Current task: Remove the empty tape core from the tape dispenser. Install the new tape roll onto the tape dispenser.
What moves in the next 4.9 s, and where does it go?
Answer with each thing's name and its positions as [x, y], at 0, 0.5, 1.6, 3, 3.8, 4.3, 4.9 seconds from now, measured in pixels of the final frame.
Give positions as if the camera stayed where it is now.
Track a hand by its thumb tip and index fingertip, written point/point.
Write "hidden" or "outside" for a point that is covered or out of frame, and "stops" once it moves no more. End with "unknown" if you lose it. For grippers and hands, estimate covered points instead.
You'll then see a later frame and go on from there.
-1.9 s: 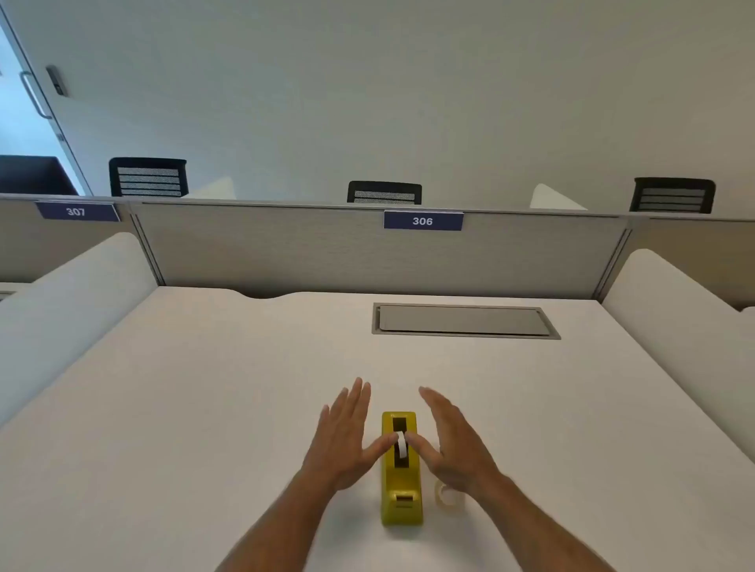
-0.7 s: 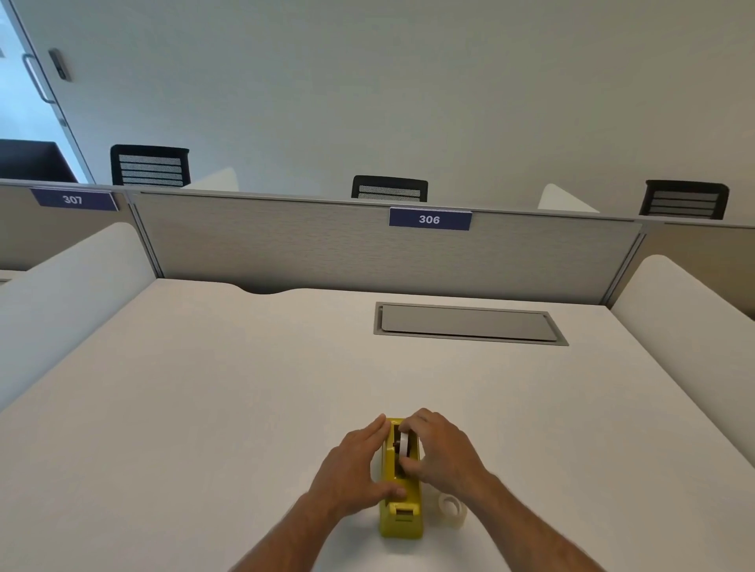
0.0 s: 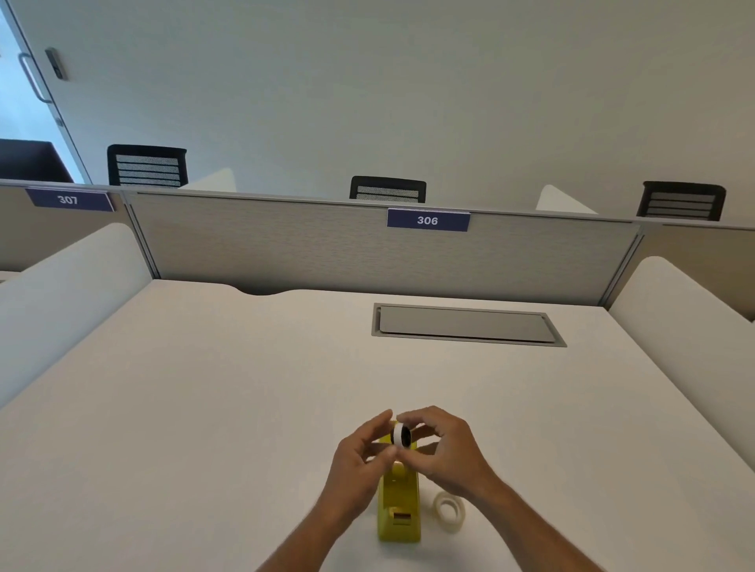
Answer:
empty white tape core: [400, 435] [408, 441] [419, 434] [447, 472] [447, 472] [447, 472] hidden
black dispenser spindle: [406, 436] [410, 441] [406, 431] [402, 441] [409, 444] [417, 447] [418, 448]
new clear tape roll: [448, 511] [448, 511] [448, 511] [448, 511] [440, 454] [429, 447] [428, 450]
left hand: [397, 448]/[396, 417] [400, 445]/[408, 425] [398, 434]/[400, 417] [398, 444]/[395, 429] [406, 448]/[405, 433] [413, 452]/[414, 434] [415, 455]/[416, 435]
right hand: [395, 453]/[396, 421] [410, 444]/[406, 425] [425, 432]/[420, 416] [441, 513]/[431, 476] [433, 473]/[432, 433] [424, 462]/[420, 427] [423, 467]/[419, 431]

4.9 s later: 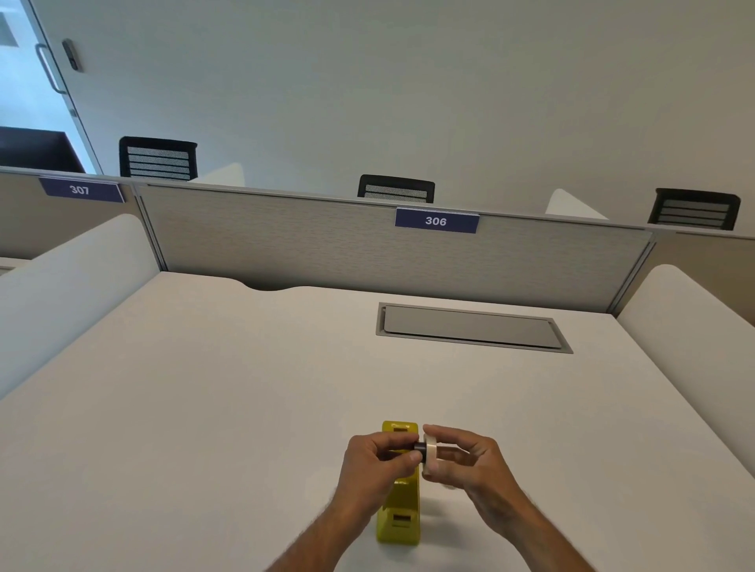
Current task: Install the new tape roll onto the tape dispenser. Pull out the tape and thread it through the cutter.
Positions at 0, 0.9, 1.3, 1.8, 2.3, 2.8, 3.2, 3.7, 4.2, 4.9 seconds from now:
black dispenser spindle: [420, 451] [423, 453] [420, 450] [408, 446] [398, 447] [402, 446] [401, 448] [398, 450] [396, 457] [396, 457]
new clear tape roll: [431, 453] [430, 454] [426, 452] [412, 447] [398, 448] [402, 446] [400, 448] [401, 450] stops
left hand: [417, 457]/[419, 437] [418, 457]/[418, 436] [421, 454]/[421, 434] [404, 449]/[411, 430] [389, 451]/[392, 426] [393, 450]/[387, 411] [392, 447]/[388, 410] [402, 468]/[401, 426] [412, 469]/[405, 429] [408, 473]/[403, 436]
right hand: [425, 470]/[422, 433] [425, 473]/[425, 436] [423, 472]/[423, 434] [411, 460]/[410, 435] [407, 461]/[397, 436] [409, 455]/[400, 438] [408, 453]/[403, 432] [403, 458]/[395, 433] [400, 448]/[399, 454] [402, 447]/[406, 459]

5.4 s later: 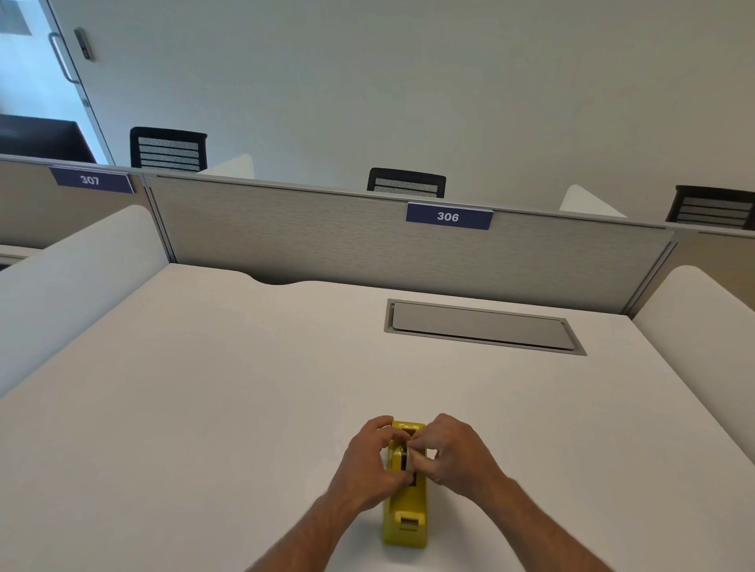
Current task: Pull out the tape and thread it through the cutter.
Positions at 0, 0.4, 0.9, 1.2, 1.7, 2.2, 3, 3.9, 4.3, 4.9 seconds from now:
right hand: [411, 450]/[411, 459] [407, 459]/[407, 456] [410, 451]/[405, 453] [407, 458]/[404, 446] [409, 459]/[407, 454] [407, 459]/[403, 443] [410, 451]/[406, 449] [410, 450]/[407, 448] [408, 466]/[404, 446] [410, 456]/[408, 450]

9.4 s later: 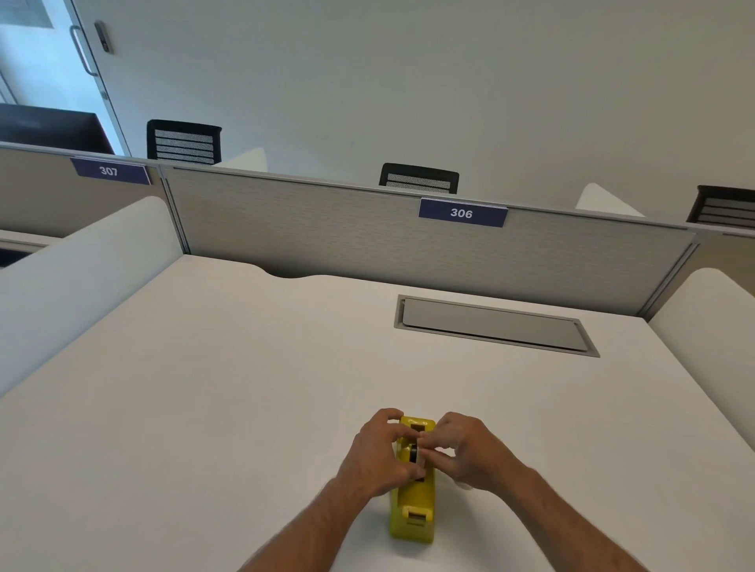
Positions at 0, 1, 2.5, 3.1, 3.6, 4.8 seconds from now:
left hand: [429, 471]/[420, 433] [427, 471]/[419, 435] [427, 475]/[420, 436] [426, 476]/[418, 432] [426, 478]/[418, 431] [411, 492]/[408, 415]
right hand: [421, 453]/[414, 447] [417, 446]/[421, 443] [421, 449]/[424, 448] [417, 429]/[422, 428] [419, 422]/[423, 420] [423, 504]/[434, 505]

